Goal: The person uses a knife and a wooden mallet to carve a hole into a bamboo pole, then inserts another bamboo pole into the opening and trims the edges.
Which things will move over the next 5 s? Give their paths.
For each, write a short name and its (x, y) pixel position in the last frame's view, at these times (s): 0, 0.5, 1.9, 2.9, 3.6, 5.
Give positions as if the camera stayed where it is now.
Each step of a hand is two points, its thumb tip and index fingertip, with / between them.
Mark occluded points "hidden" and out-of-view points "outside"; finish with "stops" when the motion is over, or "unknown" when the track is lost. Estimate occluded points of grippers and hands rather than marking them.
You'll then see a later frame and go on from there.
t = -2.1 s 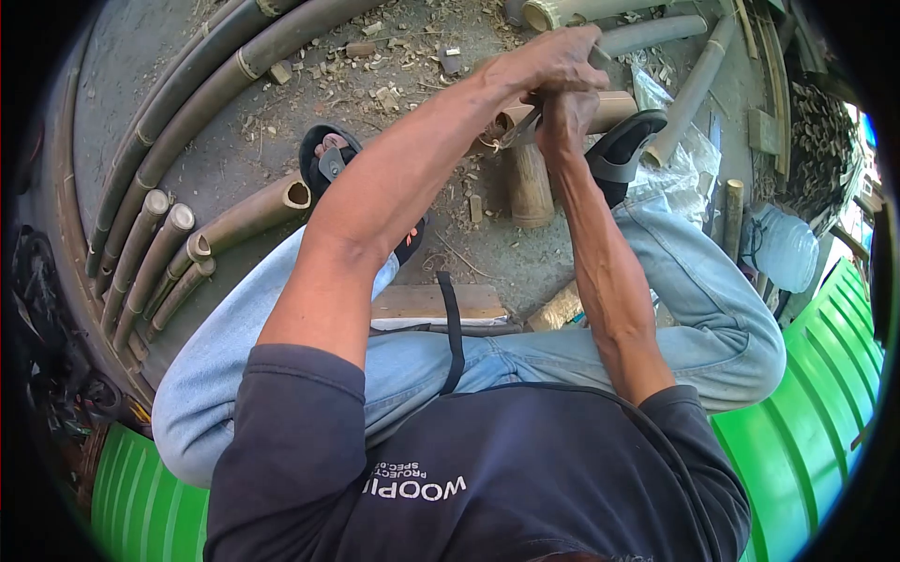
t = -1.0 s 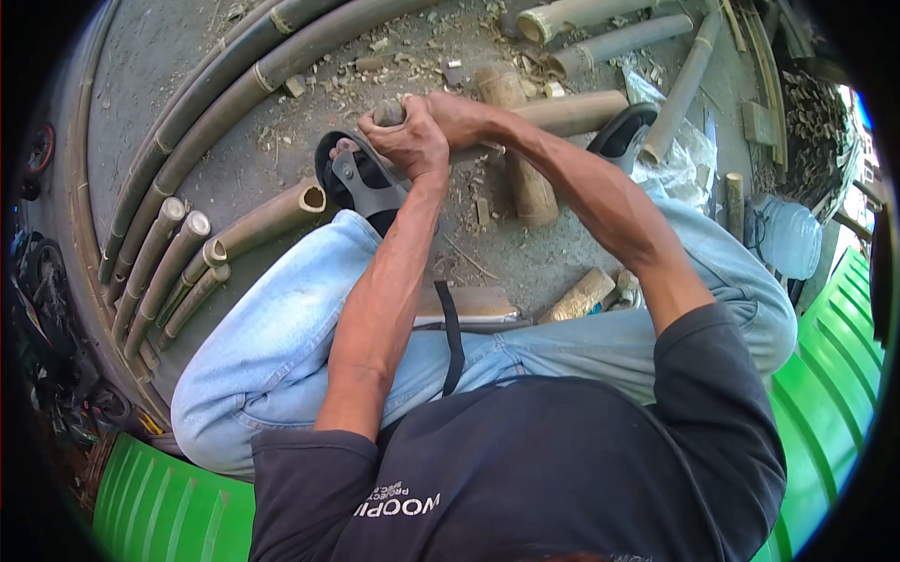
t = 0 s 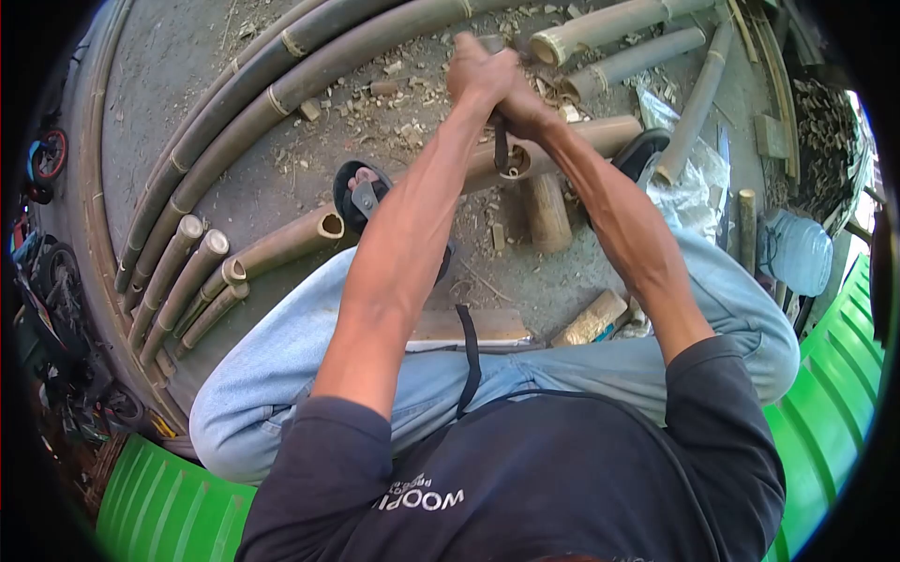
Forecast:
curved knife with wooden handle: (499, 105) (435, 144) hidden (712, 280) (677, 238) (515, 211)
left hand: (507, 60)/(479, 59) (421, 119)/(401, 131) (472, 190)/(460, 156) (468, 197)/(456, 154) (470, 200)/(456, 155) (533, 202)/(516, 213)
right hand: (475, 72)/(478, 82) (432, 161)/(439, 156) outside (680, 305)/(686, 277) (651, 257)/(654, 251) (487, 239)/(509, 232)

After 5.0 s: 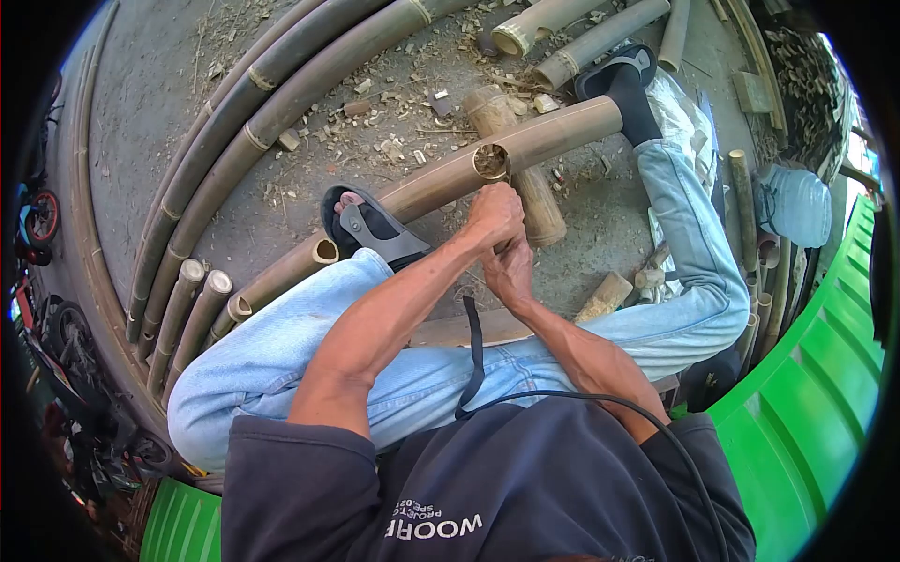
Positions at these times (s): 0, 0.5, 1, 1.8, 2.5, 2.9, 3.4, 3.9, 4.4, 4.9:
curved knife with wooden handle: (503, 211) (522, 172) (523, 202) (536, 163) (502, 208) (518, 205) (485, 202) (459, 216) (533, 169) (522, 204)
left hand: (520, 199)/(505, 212) (521, 157)/(529, 164) (535, 202)/(529, 209) (529, 153)/(536, 151) (518, 176)/(507, 201) (517, 191)/(523, 201) (491, 190)/(476, 212) (477, 191)/(468, 197) (526, 156)/(539, 173) (518, 188)/(520, 212)
right hand: (479, 243)/(500, 233) (544, 205)/(549, 178) (518, 240)/(524, 219) (569, 182)/(546, 158) (492, 211)/(491, 207) (542, 230)/(534, 203) (483, 235)/(494, 216) (455, 206)/(453, 214) (547, 184)/(540, 169) (530, 230)/(525, 202)

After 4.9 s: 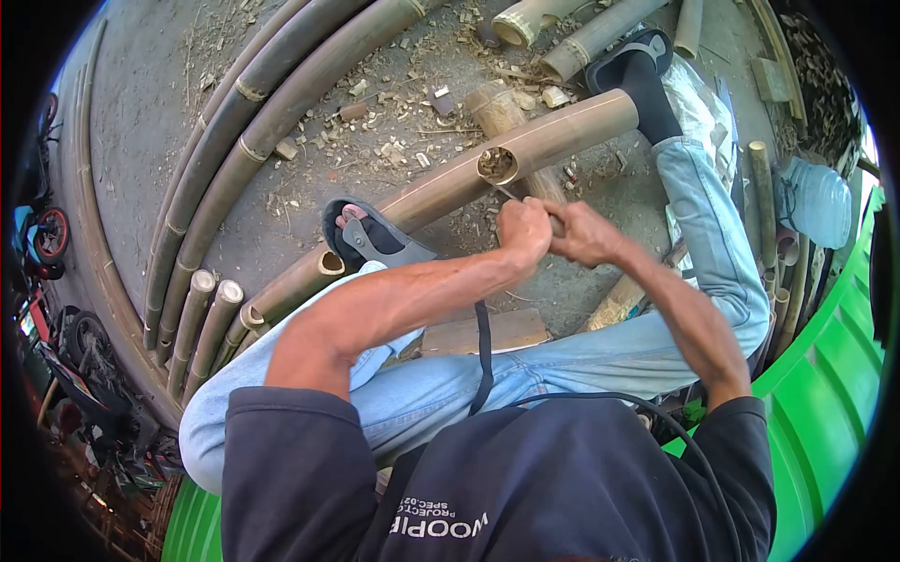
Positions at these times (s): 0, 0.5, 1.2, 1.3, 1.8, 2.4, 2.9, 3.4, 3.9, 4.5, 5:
curved knife with wooden handle: (532, 212) (492, 223) (520, 115) (475, 107) (471, 106) (427, 134) (482, 113) (519, 124) (558, 151) (460, 127) (426, 175)
left hand: (527, 195)/(530, 218) (501, 206)/(486, 222) (441, 43)/(448, 74) (414, 51)/(426, 76) (454, 50)/(442, 53) (382, 96)/(371, 110) (468, 44)/(446, 43) (555, 67)/(533, 52) (613, 139)/(602, 108) (463, 61)/(441, 61) (394, 150)/(377, 162)
right hand: (540, 242)/(534, 209) (475, 226)/(487, 220) (537, 61)/(528, 65) (454, 71)/(457, 71) (435, 97)/(446, 90) (383, 144)/(393, 129) (432, 95)/(445, 85) (488, 91)/(505, 84) (541, 114)/(569, 100) (425, 103)/(438, 90) (411, 197)/(404, 173)

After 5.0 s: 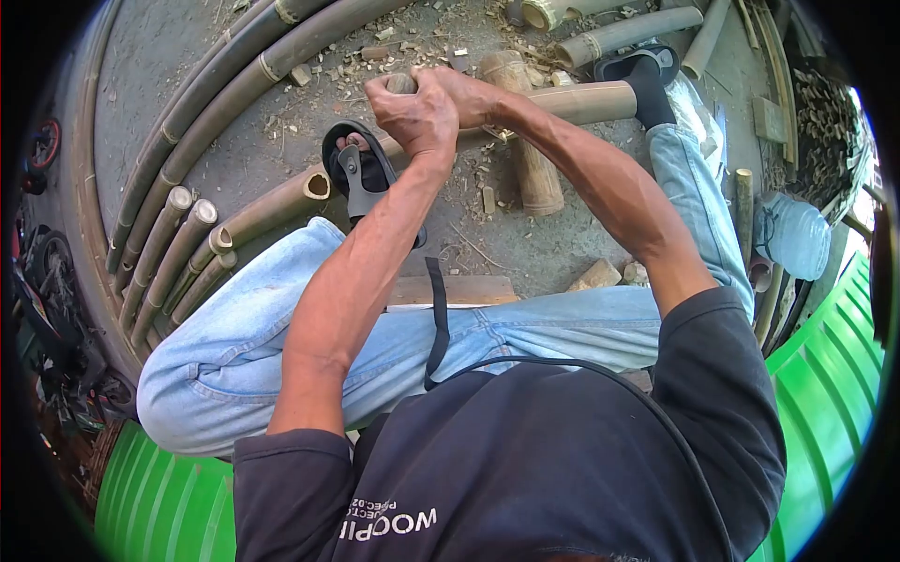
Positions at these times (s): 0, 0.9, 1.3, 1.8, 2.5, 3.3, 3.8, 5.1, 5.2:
curved knife with wooden handle: (439, 101) (560, 89) (463, 82) (506, 62) (616, 118) (529, 168) (561, 152) (514, 168) (512, 166)
bamboo pole with carved holes: (461, 139) (461, 139) (461, 139) (461, 139) (447, 132) (443, 128) (446, 128) stops
left hand: (418, 68)/(398, 77) (600, 72)/(601, 59) (451, 29)/(430, 34) (399, 19)/(397, 34) (465, 156)/(447, 116) (520, 137)/(470, 114) (520, 128)/(467, 114) (500, 137)/(461, 118) (500, 133)/(461, 116)
right hand: (419, 120)/(417, 100) (549, 52)/(559, 53) (430, 69)/(430, 61) (469, 45)/(478, 49) (597, 136)/(629, 107) (537, 180)/(534, 149) (559, 157)/(538, 134) (506, 196)/(511, 159) (503, 193)/(512, 157)

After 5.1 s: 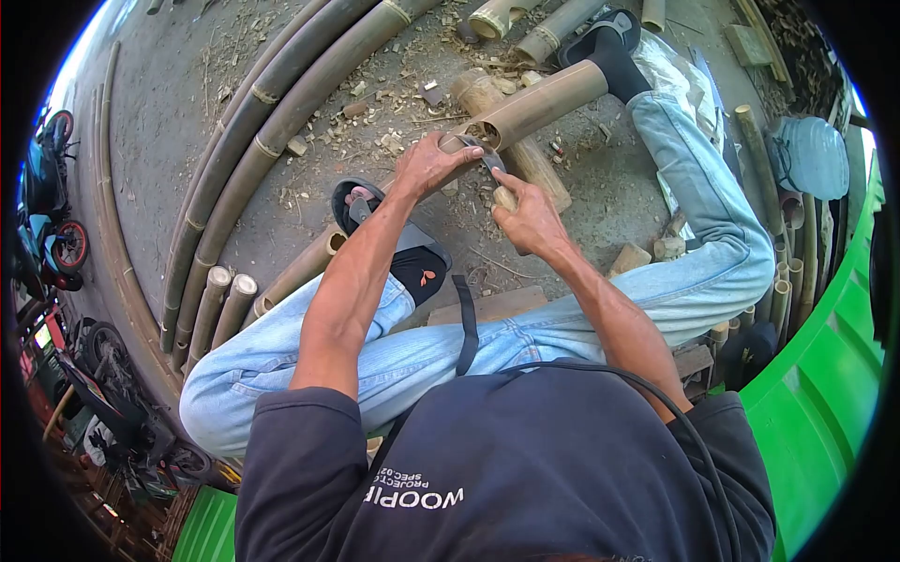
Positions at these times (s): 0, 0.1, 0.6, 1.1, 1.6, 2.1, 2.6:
curved knife with wooden handle: (501, 180) (499, 179) (510, 171) (516, 207) (524, 205) (551, 195) (549, 177)
left hand: (482, 154)/(447, 147) (481, 151)/(446, 146) (475, 175)/(448, 142) (470, 176)/(442, 138) (492, 174)/(447, 134) (520, 166)/(457, 124) (518, 159)/(458, 126)
right hand: (499, 209)/(498, 173) (497, 207)/(498, 170) (502, 195)/(509, 163) (515, 214)/(515, 198) (524, 218)/(524, 191) (552, 193)/(544, 178) (552, 175)/(541, 168)

